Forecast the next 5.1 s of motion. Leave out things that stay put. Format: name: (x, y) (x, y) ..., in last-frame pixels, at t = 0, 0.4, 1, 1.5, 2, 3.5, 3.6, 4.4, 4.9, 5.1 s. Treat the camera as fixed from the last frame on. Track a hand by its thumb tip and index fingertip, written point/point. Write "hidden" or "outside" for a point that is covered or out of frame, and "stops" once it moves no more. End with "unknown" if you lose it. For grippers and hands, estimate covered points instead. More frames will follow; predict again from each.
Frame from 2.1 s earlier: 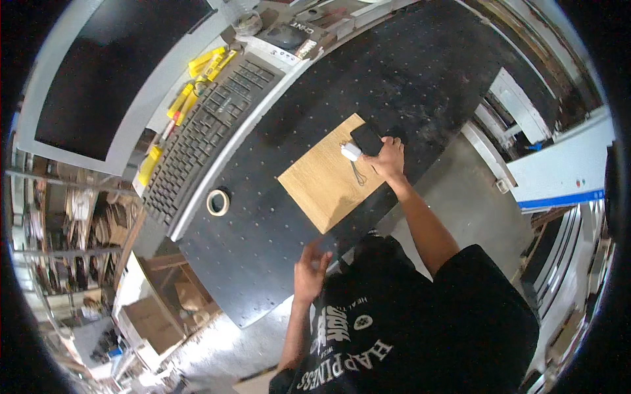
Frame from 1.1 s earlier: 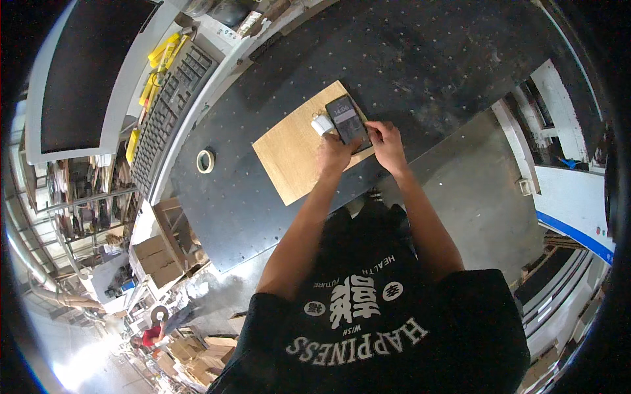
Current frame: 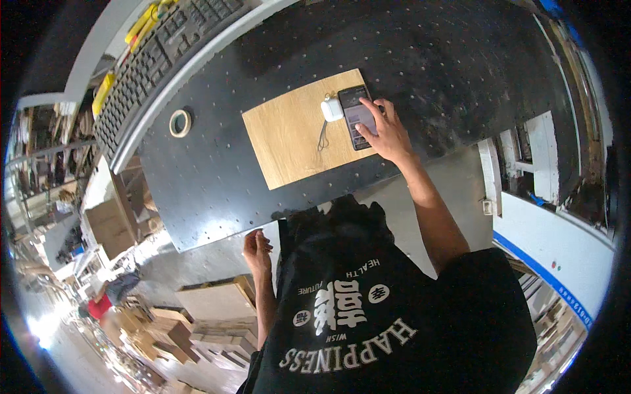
left hand: (259, 231)/(262, 231) (255, 248)/(251, 227) (203, 332)/(180, 310) (168, 342)/(162, 330) (128, 312)/(129, 307) (126, 331)/(125, 330) (126, 331)/(126, 330) (114, 319)/(114, 318) (110, 315)/(109, 314) (109, 315)/(108, 314)
right hand: (359, 128)/(364, 101) (288, 260)/(306, 244) (222, 347)/(209, 329) (190, 329)/(182, 322) (143, 308)/(142, 302) (131, 328)/(129, 326) (131, 328)/(130, 326) (120, 317)/(117, 312) (115, 314)/(113, 309) (113, 316)/(112, 312)

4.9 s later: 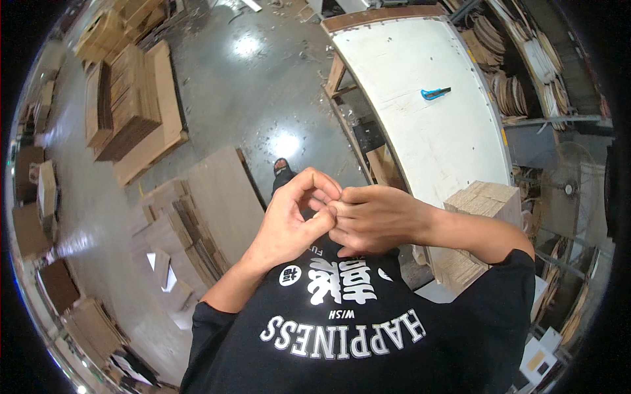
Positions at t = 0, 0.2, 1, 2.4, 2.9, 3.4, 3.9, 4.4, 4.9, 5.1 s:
left hand: (332, 210)/(334, 200) (306, 167)/(310, 156) (337, 65)/(344, 58) (393, 60)/(389, 59) (402, 64)/(397, 62) (399, 65)/(396, 64) (397, 66)/(391, 64) stops
right hand: (340, 240)/(355, 220) (312, 203)/(325, 189) (330, 115)/(343, 99) (375, 106)/(386, 83) (380, 109)/(390, 87) (379, 113)/(383, 88) (377, 112)/(375, 85) (373, 108)/(374, 87) (371, 103)/(374, 91) (371, 102)/(374, 91)

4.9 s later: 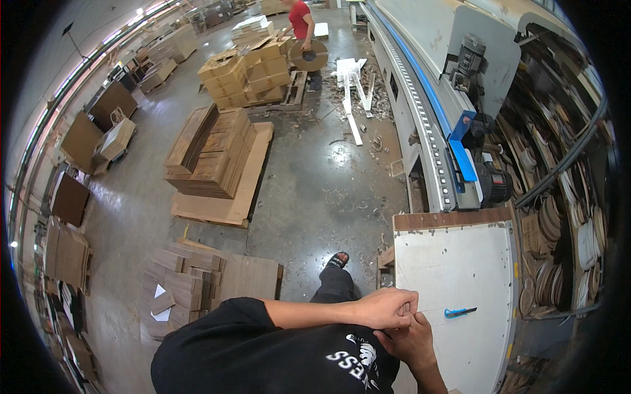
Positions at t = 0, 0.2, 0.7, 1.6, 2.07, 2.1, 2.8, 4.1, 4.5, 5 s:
left hand: (406, 319)/(408, 311) (406, 320)/(407, 312) (402, 320)/(409, 311) (404, 313)/(406, 308) (401, 311)/(406, 306) (401, 311)/(406, 306) (394, 306)/(402, 297) (328, 223)/(334, 218) (324, 222)/(328, 218) (331, 224)/(333, 221)
right hand: (377, 333)/(385, 325) (377, 333)/(384, 326) (375, 333)/(384, 325) (374, 334)/(382, 328) (374, 334)/(385, 330) (374, 334)/(385, 330) (374, 327)/(383, 323) (325, 242)/(330, 236) (325, 229)/(327, 222) (365, 240)/(371, 235)

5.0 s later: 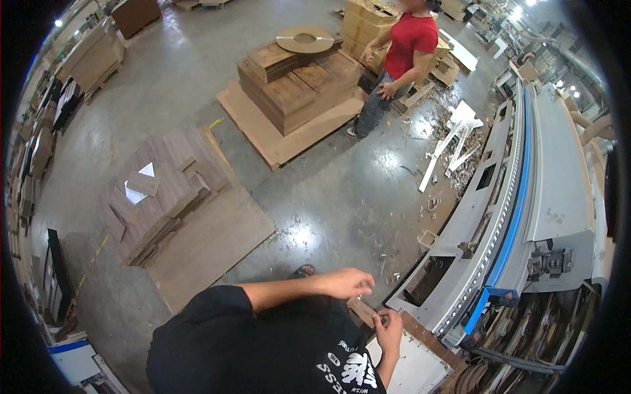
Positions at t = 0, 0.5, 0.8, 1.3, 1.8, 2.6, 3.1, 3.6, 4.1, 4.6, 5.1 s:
left hand: (367, 291)/(368, 285) (281, 277)/(277, 276) (282, 284)/(274, 291) (270, 274)/(265, 280) (274, 273)/(269, 280) (276, 272)/(271, 278) (275, 271)/(271, 278) (268, 256)/(266, 263) (283, 246)/(277, 247) (284, 298)/(300, 268) (298, 294)/(318, 268)
right hand: (374, 318)/(381, 317) (360, 345)/(362, 345) (361, 355)/(364, 355) (363, 356)/(366, 355) (357, 353)/(361, 353) (359, 354)/(364, 352) (372, 348)/(380, 345) (404, 317)/(417, 320) (407, 300)/(405, 307) stops

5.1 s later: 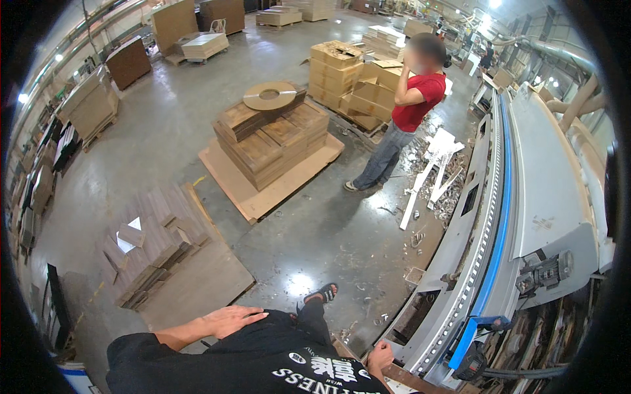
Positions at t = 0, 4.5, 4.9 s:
left hand: (249, 336)/(267, 314) (449, 386)/(452, 393) (433, 382)/(438, 388)

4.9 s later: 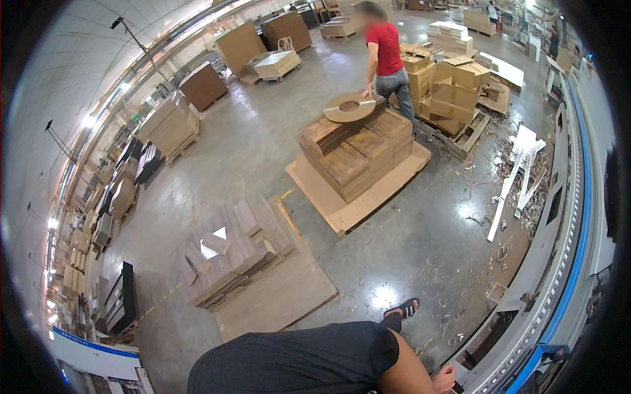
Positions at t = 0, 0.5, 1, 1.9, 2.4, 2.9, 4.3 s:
left hand: outside outside outside (402, 352)/(403, 338) (399, 351)/(403, 337) (400, 340)/(404, 325) (410, 279)/(423, 252)
right hand: (447, 365)/(446, 371) (450, 364)/(445, 372) (451, 369)/(448, 374) (451, 363)/(447, 371) (450, 363)/(446, 371) (450, 367)/(446, 374) (446, 260)/(428, 287)

